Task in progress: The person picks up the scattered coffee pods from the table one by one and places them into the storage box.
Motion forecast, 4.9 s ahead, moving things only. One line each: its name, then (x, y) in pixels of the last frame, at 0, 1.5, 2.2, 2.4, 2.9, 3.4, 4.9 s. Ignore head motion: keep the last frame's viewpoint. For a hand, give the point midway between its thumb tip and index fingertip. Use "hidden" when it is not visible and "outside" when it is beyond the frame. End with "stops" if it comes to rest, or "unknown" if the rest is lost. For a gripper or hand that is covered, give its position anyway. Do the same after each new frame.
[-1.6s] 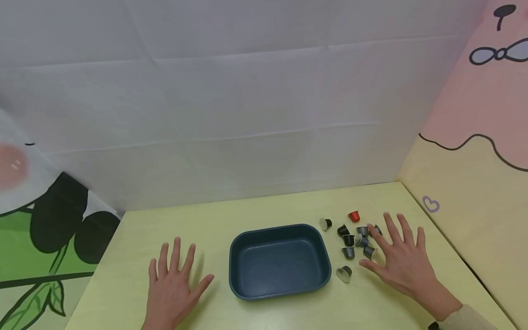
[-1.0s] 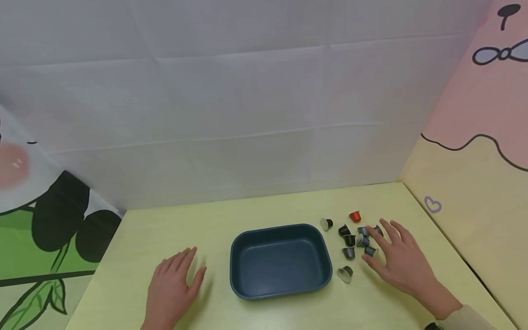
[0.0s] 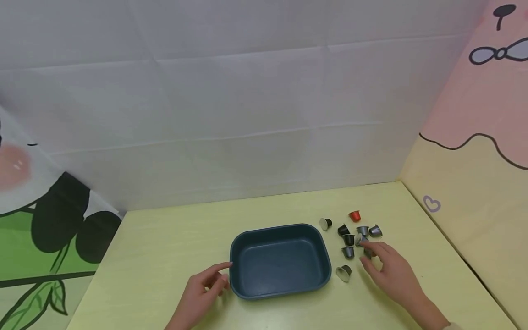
dark green coffee pod: (344, 273) (344, 272) (346, 272) (346, 272) (348, 261) (344, 244) (286, 213)
left hand: (224, 268) (236, 270) stops
right hand: (351, 250) (335, 269) (337, 269) (338, 269) (339, 256) (334, 243) (279, 211)

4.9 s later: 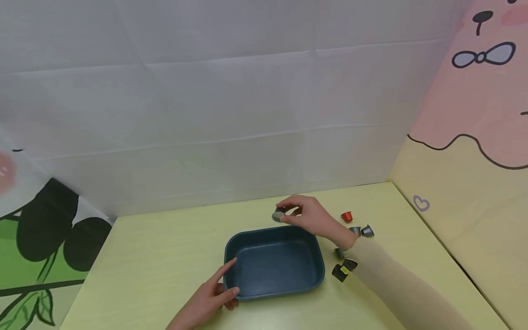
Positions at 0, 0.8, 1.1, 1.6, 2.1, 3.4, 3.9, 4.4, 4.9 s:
dark green coffee pod: (279, 214) (255, 222) (251, 236) (248, 255) (249, 258) (254, 249) stops
right hand: (271, 213) (248, 221) (244, 232) (240, 251) (241, 255) (264, 213) (297, 206) (317, 217) (329, 244)

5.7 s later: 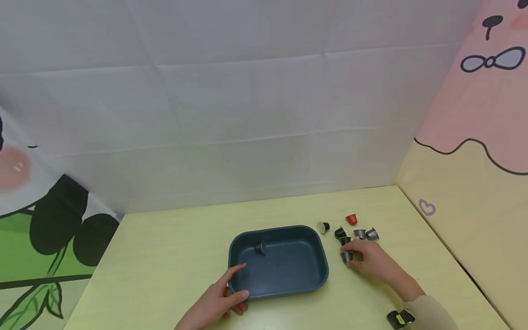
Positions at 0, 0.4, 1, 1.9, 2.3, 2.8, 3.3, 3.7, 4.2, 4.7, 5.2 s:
gray coffee pod: (346, 257) (347, 256) (342, 248) (322, 225) (301, 214) (281, 214) (271, 216) (267, 231) (267, 245) (268, 247) (269, 251)
right hand: (337, 256) (335, 257) (333, 250) (313, 228) (293, 216) (275, 215) (265, 217) (260, 233) (261, 248) (261, 249) (258, 243)

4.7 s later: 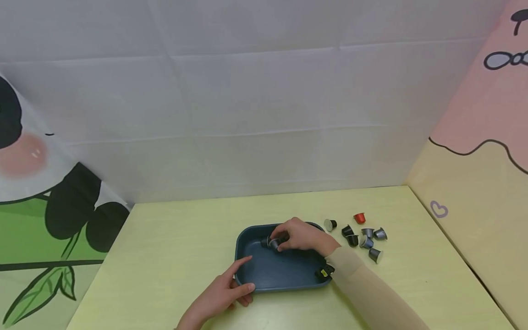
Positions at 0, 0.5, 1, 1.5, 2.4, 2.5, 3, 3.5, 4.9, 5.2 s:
right hand: (267, 245) (265, 238) (269, 225) (294, 218) (347, 235) (352, 237) (364, 250) (360, 256) stops

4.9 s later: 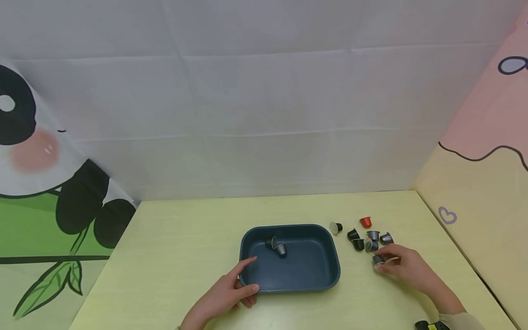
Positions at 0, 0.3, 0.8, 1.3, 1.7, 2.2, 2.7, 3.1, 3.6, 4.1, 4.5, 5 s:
gray coffee pod: (379, 262) (376, 259) (371, 251) (361, 246) (353, 240) (338, 228) (318, 224) (302, 222) (290, 219) (281, 224) (277, 237) (278, 246)
right hand: (365, 260) (364, 258) (361, 250) (351, 246) (343, 241) (330, 228) (308, 223) (293, 220) (281, 218) (272, 222) (269, 235) (271, 243)

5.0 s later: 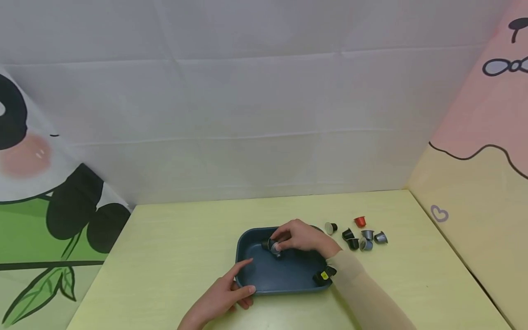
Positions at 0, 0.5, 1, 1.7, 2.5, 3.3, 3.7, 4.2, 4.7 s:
gray coffee pod: (273, 247) (267, 258) stops
right hand: (266, 244) (265, 243) (264, 238) (282, 224) (331, 222) (356, 240) (359, 250) stops

